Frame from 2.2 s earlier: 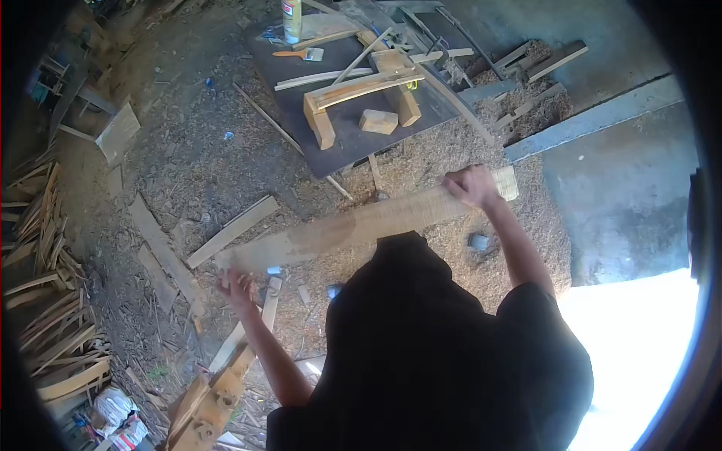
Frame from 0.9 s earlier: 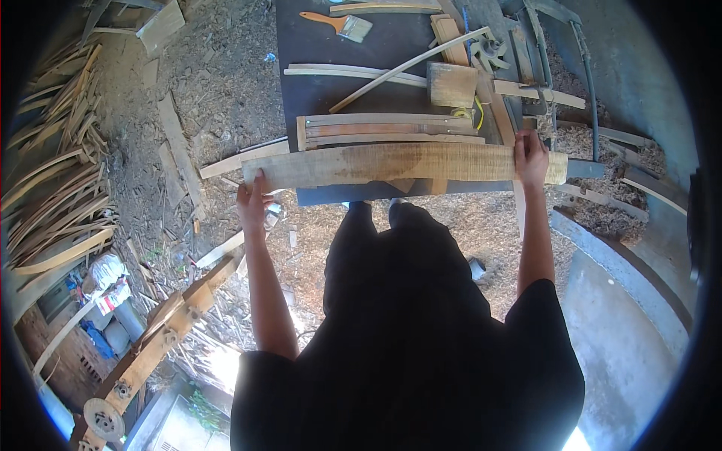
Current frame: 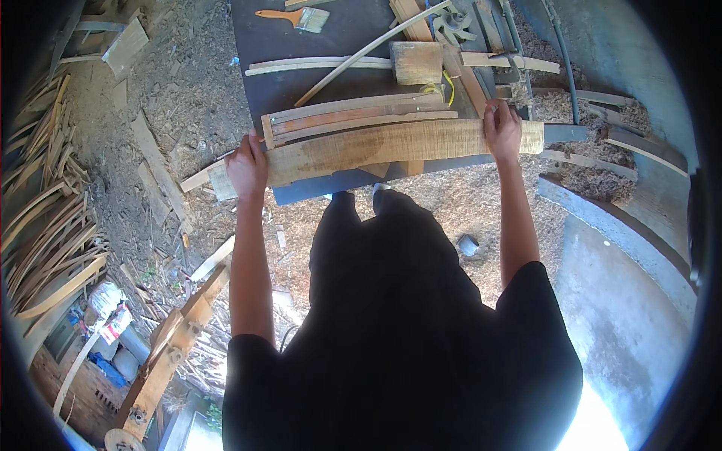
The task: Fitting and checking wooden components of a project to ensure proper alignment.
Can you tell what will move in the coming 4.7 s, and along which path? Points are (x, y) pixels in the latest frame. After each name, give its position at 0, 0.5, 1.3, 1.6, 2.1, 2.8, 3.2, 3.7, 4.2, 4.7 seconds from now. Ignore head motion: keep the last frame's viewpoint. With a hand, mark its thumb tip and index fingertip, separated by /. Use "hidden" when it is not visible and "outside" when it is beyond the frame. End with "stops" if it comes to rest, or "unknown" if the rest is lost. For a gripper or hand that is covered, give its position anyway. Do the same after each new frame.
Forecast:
long wide wooden plank: (381, 144) (380, 144) (374, 149) (371, 153) (370, 156) (369, 144) (365, 125) (368, 108) (383, 105) (359, 138)
small metal nail: hidden hidden hidden hidden hidden hidden hidden hidden (437, 128) (405, 151)
left hand: (257, 134)/(262, 142) (259, 130)/(263, 139) (270, 122)/(270, 113) (275, 127)/(274, 118) (272, 129)/(273, 121) (266, 116)/(264, 110) (271, 100)/(258, 87) (247, 97)/(238, 79) (242, 106)/(238, 86) (263, 112)/(256, 103)
right hand: (491, 109)/(492, 103) (494, 105)/(493, 99) (391, 109)/(396, 92) (393, 114)/(397, 97) (394, 115)/(396, 99) (411, 115)/(417, 87) (395, 211)/(401, 199) (416, 175)/(434, 147) (443, 148)/(454, 138) (454, 141)/(464, 132)

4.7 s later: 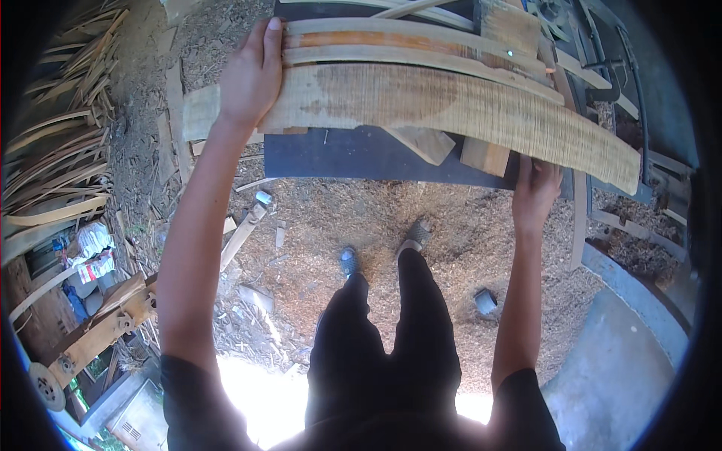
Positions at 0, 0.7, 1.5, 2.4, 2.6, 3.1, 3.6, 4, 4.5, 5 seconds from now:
long wide wooden plank: (412, 97) (364, 102) (378, 104) stops
small metal nail: (478, 136) (375, 162) (290, 75) (287, 79) (288, 79) (288, 76) (283, 76) (292, 76) stops
left hand: (280, 25)/(279, 24) (204, 39)/(257, 20) (249, 73)/(264, 50) (257, 81)/(266, 63) (259, 94)/(264, 71) (283, 94)/(283, 74) (283, 86)/(279, 76) (286, 83)/(282, 75) stops
right hand: (531, 156)/(545, 148) (405, 181)/(411, 159) (307, 92)/(302, 78) (298, 94)/(292, 82) (301, 97)/(293, 80) (296, 95)/(285, 78) (306, 99)/(283, 75) (439, 188)/(490, 180) (465, 151)/(506, 127) (425, 180)/(475, 166)

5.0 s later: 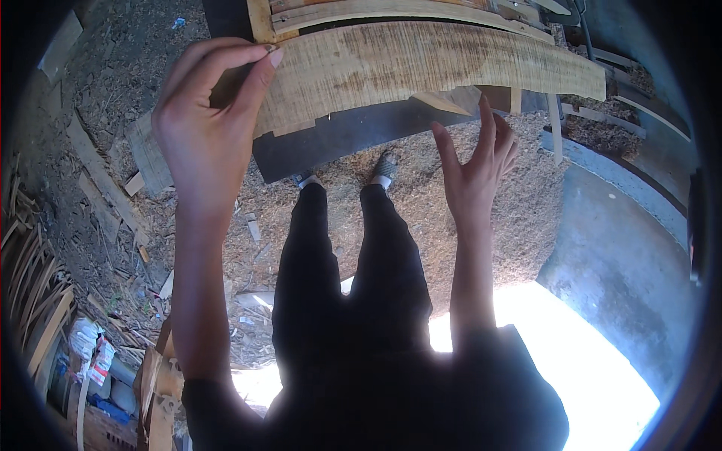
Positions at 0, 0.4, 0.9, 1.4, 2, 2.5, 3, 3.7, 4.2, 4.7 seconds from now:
wedge-shaped wooden block: (448, 101) (435, 118) (456, 157) (79, 173) (120, 137) (420, 15) (413, 12) (321, 1) (279, 22) outside
small metal nail: (272, 48) (274, 47) (284, 47) (285, 48) (287, 45) (280, 45) stops
left hand: (275, 60)/(265, 49) (277, 59)/(265, 52) (285, 63)/(272, 55) (283, 63)/(273, 56) (290, 58)/(278, 44) (289, 56)/(274, 42) (284, 66)/(272, 52) stops
right hand: (438, 129)/(482, 105) (431, 132)/(462, 113) (480, 218)/(577, 152) (377, 125)/(420, 7) (385, 107)/(422, 2) (482, 44)/(491, 11) (480, 38)/(485, 7) (424, 21)/outside (404, 57)/outside (432, 16)/outside

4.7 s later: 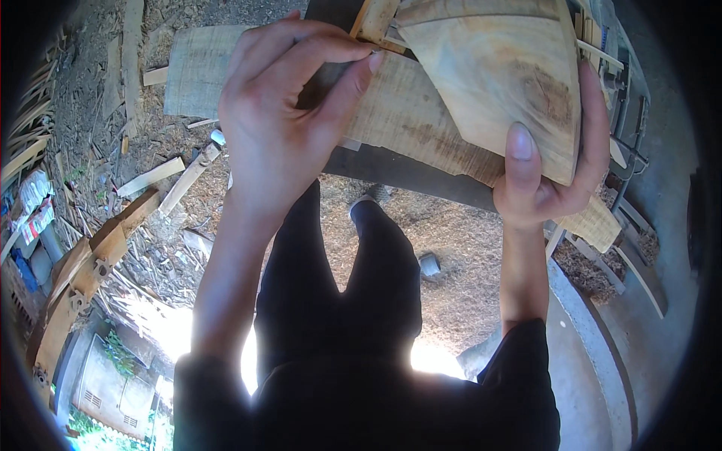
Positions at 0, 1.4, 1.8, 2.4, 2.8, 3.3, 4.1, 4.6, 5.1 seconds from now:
wedge-shaped wooden block: (502, 79) (466, 81) (525, 92) (509, 90) (479, 79) (507, 68) (466, 241) (465, 156) (461, 168)
left hand: (371, 65)/(363, 49) (377, 67)/(376, 51) (377, 68)/(379, 54) (376, 62)/(375, 51) (377, 66)/(371, 51) (375, 67)/(367, 54) (387, 58)/(371, 47) (404, 29)/(377, 23) (397, 19)/(378, 6)
right hand: (532, 126)/(604, 77) (507, 150)/(583, 82) (505, 149)/(579, 96) (490, 135)/(530, 77) (505, 127)/(565, 69) (547, 110)/(604, 70) (457, 267)/(507, 271) (458, 191)/(460, 171) (323, 104)/(393, 102)

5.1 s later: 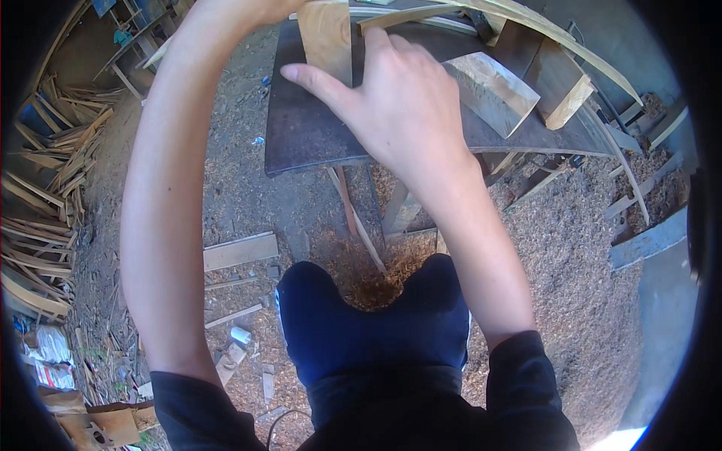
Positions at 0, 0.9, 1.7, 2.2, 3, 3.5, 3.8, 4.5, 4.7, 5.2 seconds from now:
right hand: (309, 77)/(378, 59) (316, 62)/(366, 53) (303, 59)/(362, 42) (296, 59)/(357, 45) outside outside outside outside outside outside

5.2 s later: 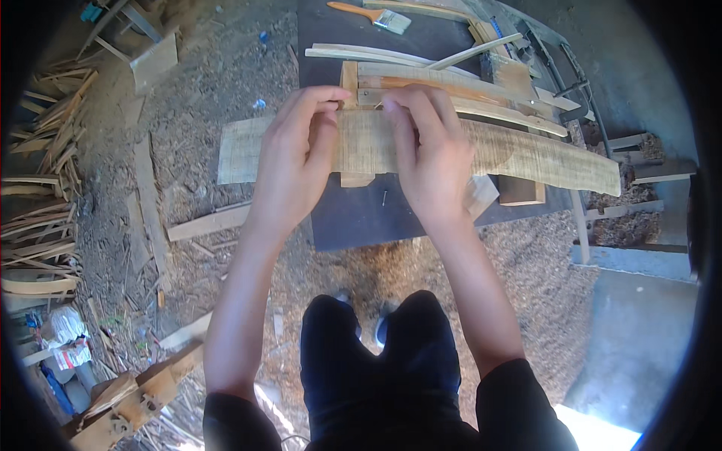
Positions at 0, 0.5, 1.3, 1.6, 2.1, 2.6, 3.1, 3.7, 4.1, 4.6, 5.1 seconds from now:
long wide wooden plank: (451, 147) (468, 144) (435, 145) (429, 146) (425, 150) (421, 152) (411, 148) (432, 145) (454, 148) (462, 144) (466, 150)
small metal nail: (377, 106) (373, 111) (385, 111) (376, 118) (368, 123) (366, 127) (389, 98) (410, 217) hidden hidden hidden
small metal nail: (384, 198) (384, 198) (384, 198) (384, 198) (384, 198) (384, 198) (384, 198) (384, 198) (383, 217) (381, 243) (384, 127)
left hand: (334, 114)/(346, 95) (375, 181)/(369, 94) (389, 178)/(374, 98) (369, 144)/(360, 118) (372, 139)/(364, 115) (371, 135)/(363, 119) (374, 137)/(362, 117) (379, 131)/(365, 105) (375, 150)/(363, 131) (369, 140)/(357, 127) (371, 149)/(359, 133)
right hand: (397, 110)/(396, 102) (393, 122)/(398, 113) (398, 115)/(404, 105) (394, 124)/(394, 114) (383, 132)/(382, 118) (381, 138)/(377, 125) (409, 98)/(411, 91) (405, 217)/(416, 212) (402, 212)/(409, 202) (396, 249)/(401, 232) (405, 138)/(404, 132)

